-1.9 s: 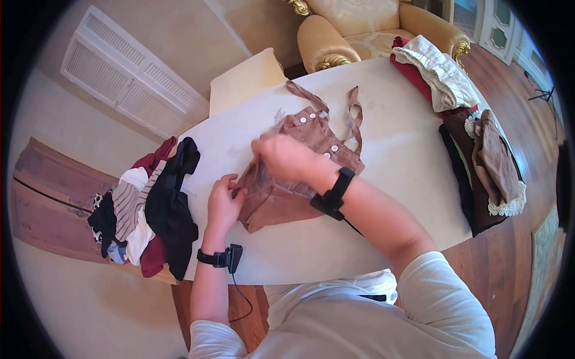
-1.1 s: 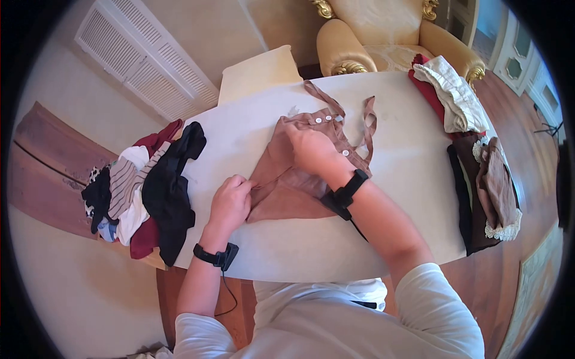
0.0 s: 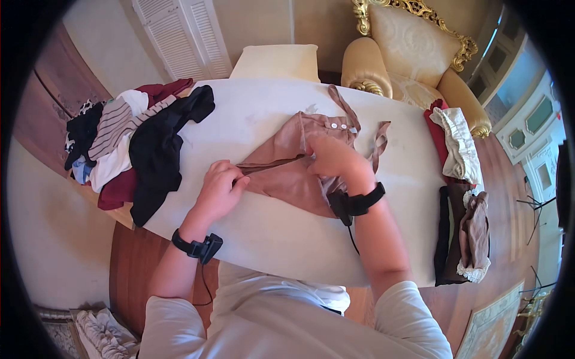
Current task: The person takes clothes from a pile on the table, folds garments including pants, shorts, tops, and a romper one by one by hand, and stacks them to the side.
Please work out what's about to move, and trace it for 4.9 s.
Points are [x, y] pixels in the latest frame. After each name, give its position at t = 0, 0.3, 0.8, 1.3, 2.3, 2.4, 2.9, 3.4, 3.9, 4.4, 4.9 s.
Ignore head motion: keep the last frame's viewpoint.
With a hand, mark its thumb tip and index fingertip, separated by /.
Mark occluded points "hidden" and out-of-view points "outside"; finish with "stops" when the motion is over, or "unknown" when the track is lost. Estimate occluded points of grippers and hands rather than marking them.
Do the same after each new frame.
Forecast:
pinkish-brown suspender shorts with white buttons: [304, 164] [302, 164] [295, 165] [292, 164] [294, 167] [294, 168] [291, 168] [295, 167] [296, 162] [299, 163] [293, 171]
left hand: [244, 186]/[239, 179] [251, 178]/[242, 167] [242, 190]/[237, 181] [235, 184]/[236, 180] [246, 201]/[239, 190] [246, 203]/[240, 191] [243, 199]/[235, 187] [224, 189]/[223, 183] [251, 192]/[252, 185] [231, 188]/[235, 184] [239, 175]/[238, 167]
right hand: [315, 169]/[311, 153] [309, 169]/[311, 152] [307, 179]/[310, 165] [308, 213]/[309, 201] [311, 187]/[312, 175] [313, 182]/[312, 170] [316, 167]/[317, 158] [317, 175]/[318, 165] [301, 205]/[302, 194] [309, 209]/[305, 205] [294, 170]/[290, 155]

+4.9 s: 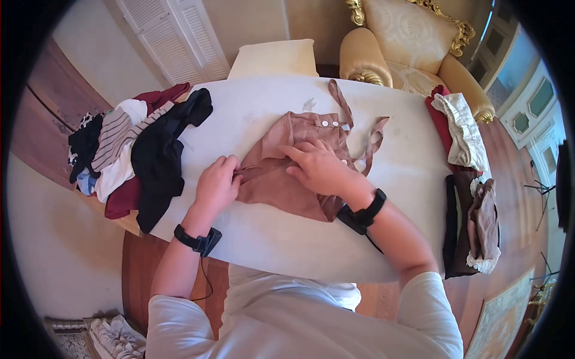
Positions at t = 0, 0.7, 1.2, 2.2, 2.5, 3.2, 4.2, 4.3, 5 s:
pinkish-brown suspender shorts with white buttons: [293, 169] [288, 169] [287, 168] [293, 160] [294, 157] [294, 165] [289, 169] [289, 169] [295, 168]
left hand: [239, 176]/[237, 168] [228, 180]/[234, 177] [237, 193]/[231, 183] [269, 199]/[265, 182] [270, 196]/[265, 181] [234, 198]/[248, 181] [242, 196]/[239, 182] [239, 193]/[235, 182] [234, 192]/[218, 183]
right hand: [293, 167]/[288, 152] [293, 159]/[286, 149] [293, 160]/[292, 152] [291, 188]/[293, 184] [291, 182]/[294, 176] [299, 213]/[295, 209] [300, 186]/[281, 167] [302, 188]/[284, 167] [330, 146]/[315, 129]

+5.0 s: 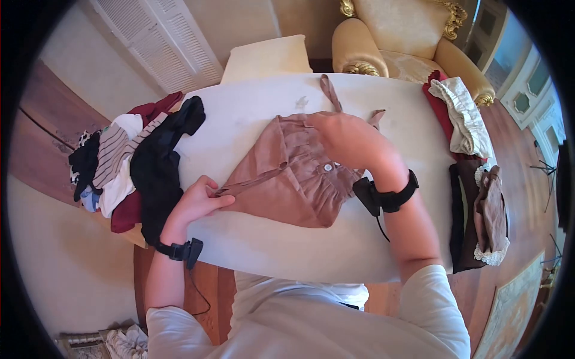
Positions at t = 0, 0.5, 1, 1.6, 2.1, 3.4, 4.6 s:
pinkish-brown suspender shorts with white buttons: [292, 169] [300, 163] [297, 165] [314, 172] [309, 174] [303, 172] [317, 166]
left hand: [232, 199]/[216, 191] [232, 201]/[226, 183] [232, 187]/[232, 169] [311, 160]/[306, 150] [299, 151]/[302, 143] [305, 198]/[291, 150] [313, 174]/[312, 149]
right hand: [323, 145]/[307, 129] [281, 198]/[271, 183] [285, 193]/[272, 182] [327, 134]/[312, 132] [308, 154]/[315, 150] [316, 173]/[301, 147] [358, 129]/[354, 110]

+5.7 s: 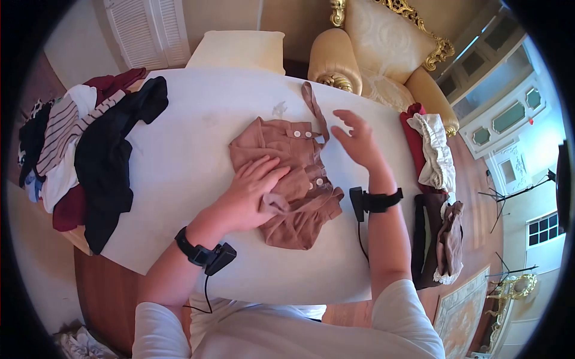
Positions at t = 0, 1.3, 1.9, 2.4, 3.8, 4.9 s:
pinkish-brown suspender shorts with white buttons: [289, 180] [286, 184] [285, 183] [286, 184] [283, 185] [275, 145]
left hand: [278, 208]/[287, 174] [276, 212]/[272, 195] [257, 171]/[256, 151] [259, 209]/[268, 188] [252, 212]/[266, 198] [237, 153]/[244, 152]
right hand: [332, 130]/[333, 114] [300, 169]/[291, 157] [306, 160]/[300, 160] [309, 167]/[301, 158] [305, 176]/[296, 171] [313, 136]/[308, 120]

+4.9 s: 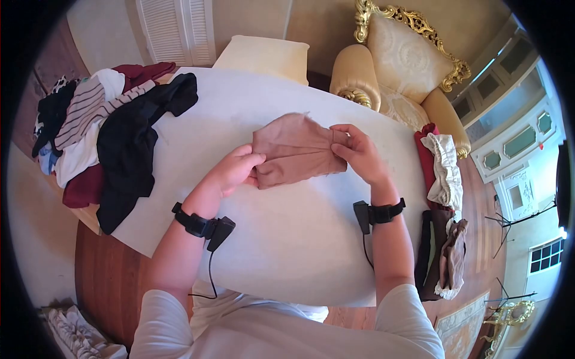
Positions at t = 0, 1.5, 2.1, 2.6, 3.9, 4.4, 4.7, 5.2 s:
pinkish-brown suspender shorts with white buttons: [297, 151] [295, 153] [292, 155] [298, 169] [297, 175] [291, 184] stops
left hand: [263, 154]/[268, 153] [272, 176]/[266, 157] [272, 176]/[264, 157] [266, 159]/[253, 169] [275, 177]/[258, 168] [279, 154]/[252, 140] [276, 151]/[259, 145] [282, 156]/[288, 147]
right hand: [334, 146]/[331, 131] [332, 149]/[344, 129] [324, 155]/[323, 136] [335, 146]/[347, 132] [314, 159]/[325, 139] [310, 164]/[304, 147] [314, 169]/[302, 144] [304, 166]/[300, 141]

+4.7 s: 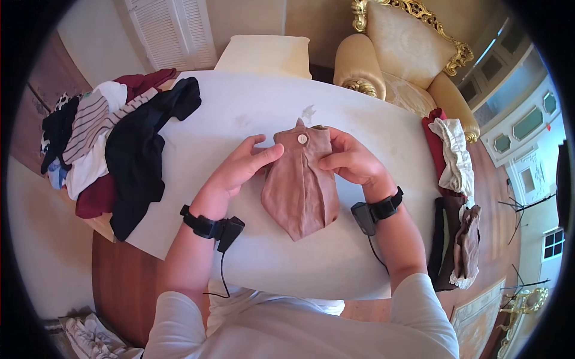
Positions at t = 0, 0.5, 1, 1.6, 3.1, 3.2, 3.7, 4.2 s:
pinkish-brown suspender shorts with white buttons: [300, 183] [296, 182] [296, 189] [297, 198] [289, 196] [290, 196] [289, 194] [289, 202]
left hand: [281, 147]/[265, 142] [287, 152]/[293, 142] [282, 153]/[293, 148] [287, 160]/[298, 151] [285, 153]/[293, 151] [287, 154]/[295, 152] [286, 155]/[294, 151] [288, 166]/[299, 160]
right hand: [321, 163]/[306, 138] [310, 160]/[305, 135] [309, 146]/[304, 133] [310, 144]/[306, 153] [308, 157]/[312, 158] [308, 157]/[312, 157] [309, 147]/[306, 139] [305, 150]/[298, 143]

